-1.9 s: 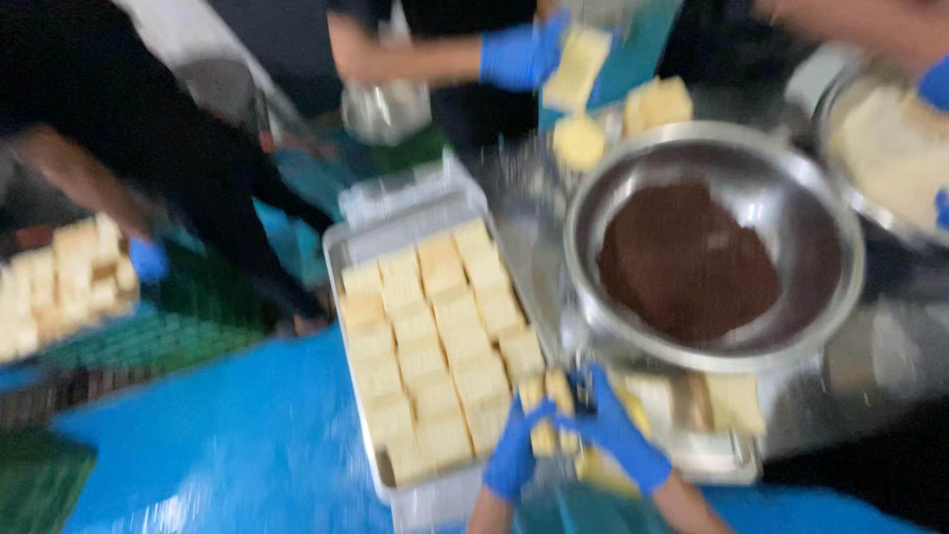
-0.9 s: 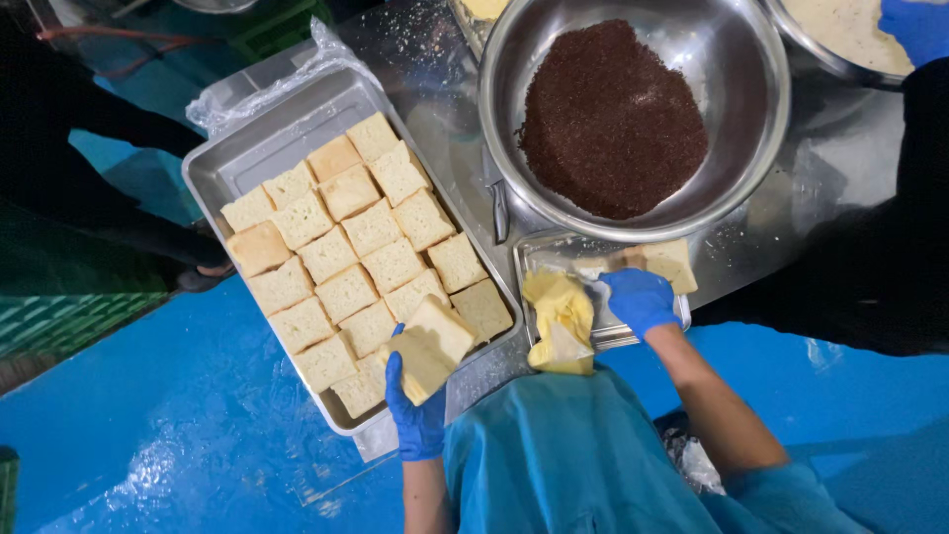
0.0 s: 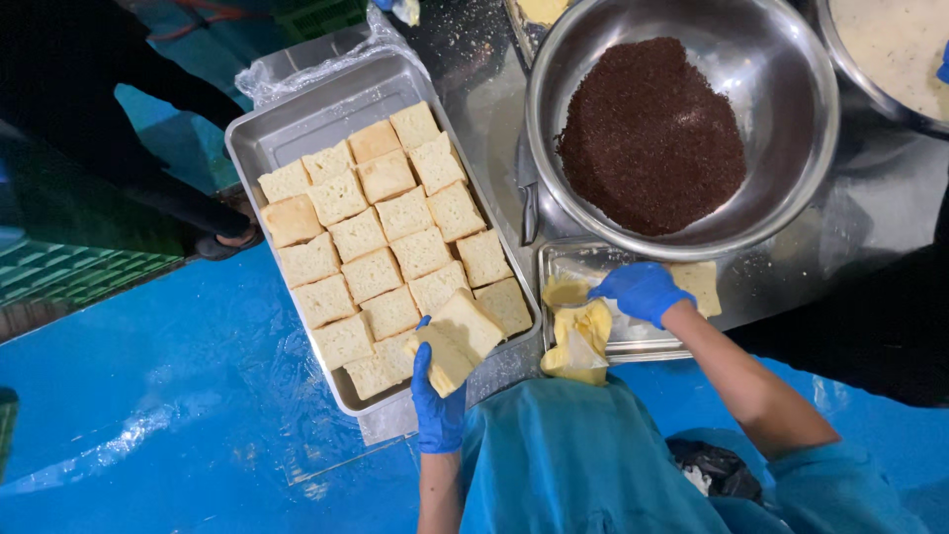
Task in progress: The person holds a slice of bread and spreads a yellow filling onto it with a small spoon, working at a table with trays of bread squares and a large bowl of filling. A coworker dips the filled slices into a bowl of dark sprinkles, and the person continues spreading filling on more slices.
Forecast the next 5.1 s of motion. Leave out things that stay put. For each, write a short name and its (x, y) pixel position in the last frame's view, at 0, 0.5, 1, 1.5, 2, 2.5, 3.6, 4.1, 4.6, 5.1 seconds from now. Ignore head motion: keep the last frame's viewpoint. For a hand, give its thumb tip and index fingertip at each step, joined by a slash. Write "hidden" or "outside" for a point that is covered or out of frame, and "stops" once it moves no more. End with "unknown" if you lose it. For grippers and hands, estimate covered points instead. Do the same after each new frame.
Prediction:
small metal spoon: (584, 298) (577, 312) (521, 328) (536, 338) (544, 324) (604, 289) (523, 309) (488, 349) (514, 366) (485, 339)
split bread square: (455, 341) (474, 332) (491, 315) (495, 331) (510, 335) (482, 330) (471, 324) (471, 317) (463, 327) (473, 322)
left hand: (425, 349)/(427, 322) (440, 338)/(444, 312) (474, 324)/(456, 296) (478, 331)/(473, 303) (490, 332)/(487, 307) (451, 335)/(448, 308) (430, 336)/(428, 302) (411, 339)/(431, 297) (410, 343)/(433, 304) (414, 348)/(430, 304)
right hand: (606, 287)/(580, 290) (612, 315)/(586, 312) (583, 338)/(536, 320) (591, 337)/(538, 328) (605, 347)/(557, 323) (642, 302)/(609, 289) (571, 333)/(546, 317) (550, 358)/(505, 343) (566, 376)/(518, 360) (557, 368)/(516, 350)

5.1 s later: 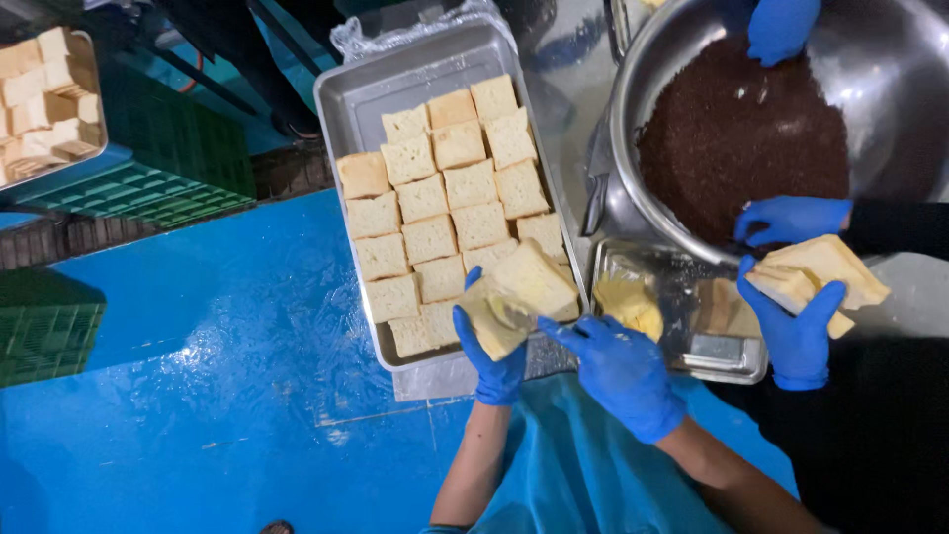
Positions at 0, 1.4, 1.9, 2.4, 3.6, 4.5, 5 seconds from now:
small metal spoon: (525, 316) (640, 347) (679, 370) (734, 377) (633, 304) (561, 298) (598, 260)
split bread square: (516, 297) (576, 299) (607, 302) (758, 314) stops
split bread square: (393, 298) (393, 298) (393, 298) (393, 298) (406, 306) (415, 332) (562, 324)
left hand: (453, 312)/(476, 273) (526, 301)/(543, 270) (552, 275)/(597, 264) (759, 283)/(740, 264) (408, 284)/(355, 278) (398, 335)/(384, 323) (529, 329)/(521, 298)
right hand: (595, 358)/(555, 332) (676, 385)/(651, 350) (703, 412)/(698, 386) (740, 431)/(747, 408) (651, 347)/(649, 324) (560, 342)/(559, 325) (565, 343)/(581, 295)

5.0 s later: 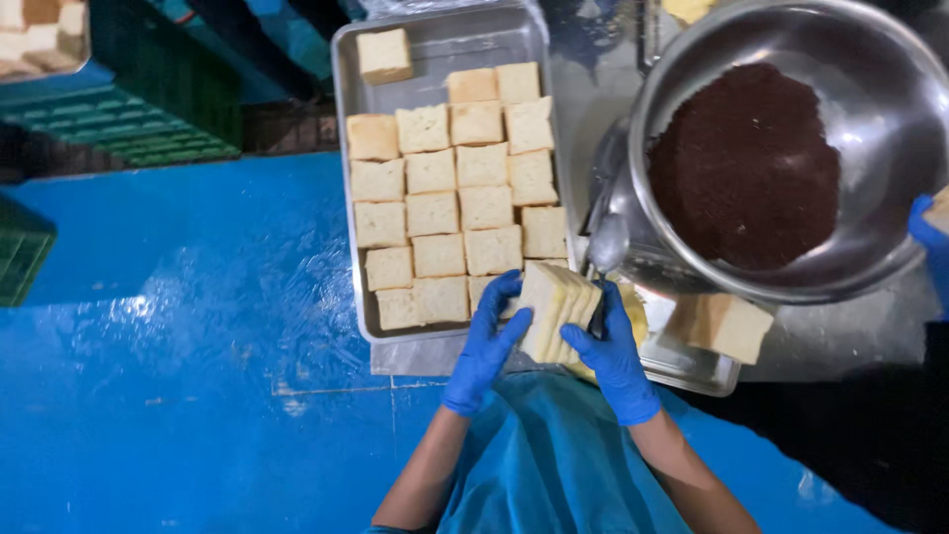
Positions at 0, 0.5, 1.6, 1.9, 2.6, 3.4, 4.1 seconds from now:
small metal spoon: (603, 252) (613, 276) (649, 293) (622, 308) (574, 330) (592, 328) (634, 291)
split bread square: (556, 311) (564, 329) (500, 290) (499, 290) (538, 298) (546, 297) (497, 282)
left hand: (527, 310)/(520, 279) (549, 317)/(565, 294) (470, 281)/(480, 253) (469, 285)/(479, 252) (519, 297)/(512, 257) (524, 284)/(533, 256) (461, 274)/(486, 250)
right hand: (559, 330)/(580, 285) (585, 340)/(601, 307) (668, 304)/(653, 296) (643, 315)/(623, 307) (631, 346)/(583, 314) (641, 363)/(605, 328) (652, 307)/(627, 295)

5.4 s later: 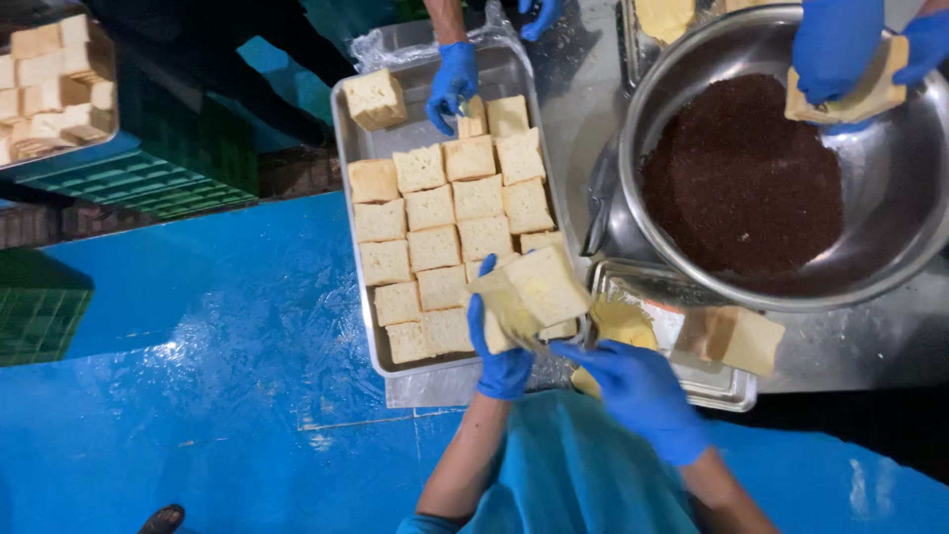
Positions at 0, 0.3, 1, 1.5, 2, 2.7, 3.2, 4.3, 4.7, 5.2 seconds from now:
small metal spoon: (534, 343) (644, 317) (565, 331) (576, 327) (576, 357) (631, 409) (692, 425) (642, 352) (599, 326) (563, 274)
split bread square: (531, 295) (492, 293) (539, 297) (535, 303) (557, 308) (553, 308) (712, 364) (751, 340) stops
split bread square: (448, 331) (448, 331) (448, 331) (448, 331) (448, 331) (448, 331) (448, 331) (467, 326) (460, 336) (528, 324)
left hand: (473, 296)/(494, 258) (437, 301)/(463, 268) (474, 301)/(501, 265) (475, 294)/(510, 261) (499, 298)/(528, 270) (491, 297)/(540, 269) (714, 345)/(701, 315) (490, 353)/(464, 296) (453, 355)/(449, 321) (529, 328)/(526, 297)
right hand: (598, 363)/(568, 340) (669, 336)/(656, 323) (601, 351)/(578, 331) (605, 365)/(566, 331) (615, 384)/(595, 352) (659, 434)/(650, 406) (712, 473)/(711, 443) (667, 387)/(664, 363) (622, 366)/(617, 340) (544, 358)/(565, 303)

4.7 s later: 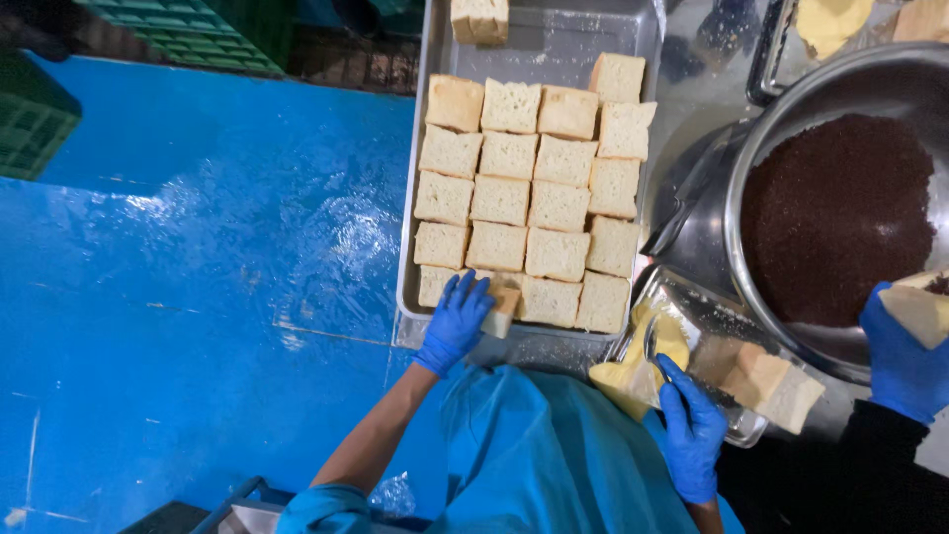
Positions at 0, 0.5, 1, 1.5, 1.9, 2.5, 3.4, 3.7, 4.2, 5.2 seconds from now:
small metal spoon: (652, 344) (642, 285) (684, 292) (656, 308) (686, 344) (673, 323) (631, 332) (622, 338) (613, 369) (676, 339)
split bread square: (497, 304) (587, 322) (619, 329) (562, 327) (532, 314) (534, 307) (589, 326) (588, 326) (588, 334) (533, 344)
left hand: (483, 319)/(493, 288) (588, 327)/(586, 292) (604, 335)/(607, 308) (542, 328)/(545, 293) (512, 320)/(511, 280) (510, 316)/(509, 276) (567, 329)/(563, 282) (566, 328)/(565, 282) (568, 331)/(570, 287) (501, 352)/(512, 310)
right hand: (665, 391)/(666, 363) (594, 361)/(634, 315) (650, 346)/(670, 316) (663, 348)/(661, 325) (703, 351)/(688, 342) (697, 346)/(678, 329) (681, 407)/(650, 342) (676, 394)/(638, 347) (678, 407)/(636, 367) (697, 364)/(677, 347)

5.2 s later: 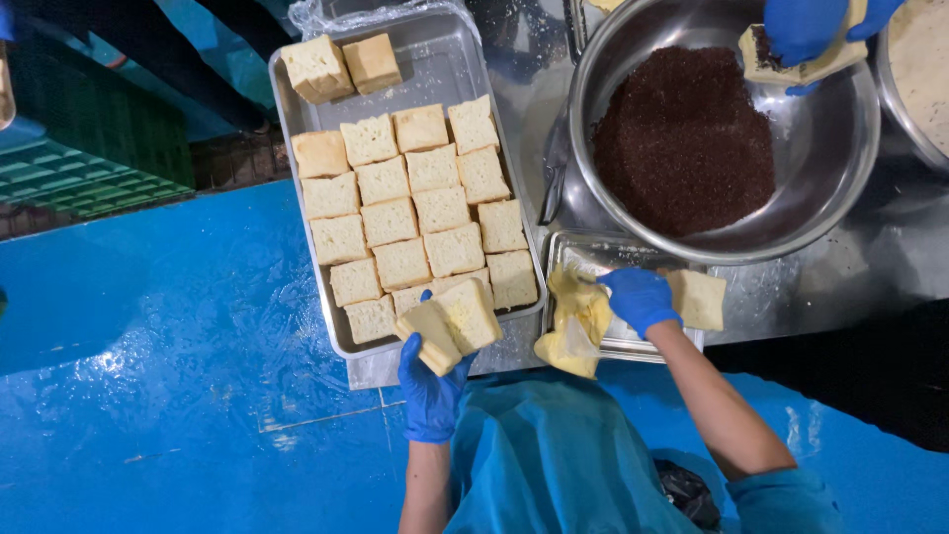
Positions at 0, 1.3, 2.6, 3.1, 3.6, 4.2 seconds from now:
small metal spoon: (590, 277) (519, 339) (566, 301) (597, 306) (593, 288) (559, 299)
split bread square: (449, 325) (517, 306) (505, 303) (483, 289) (471, 293) (495, 282)
left hand: (416, 340)/(422, 302) (471, 312)/(484, 271) (451, 301)/(472, 276) (426, 294)/(453, 267) (412, 298)/(443, 271) (440, 284)/(466, 257)
right hand: (615, 292)/(596, 285) (577, 368)/(552, 344) (598, 333)/(583, 316) (628, 320)/(609, 309) (603, 298)/(586, 288) (592, 330)/(574, 313)

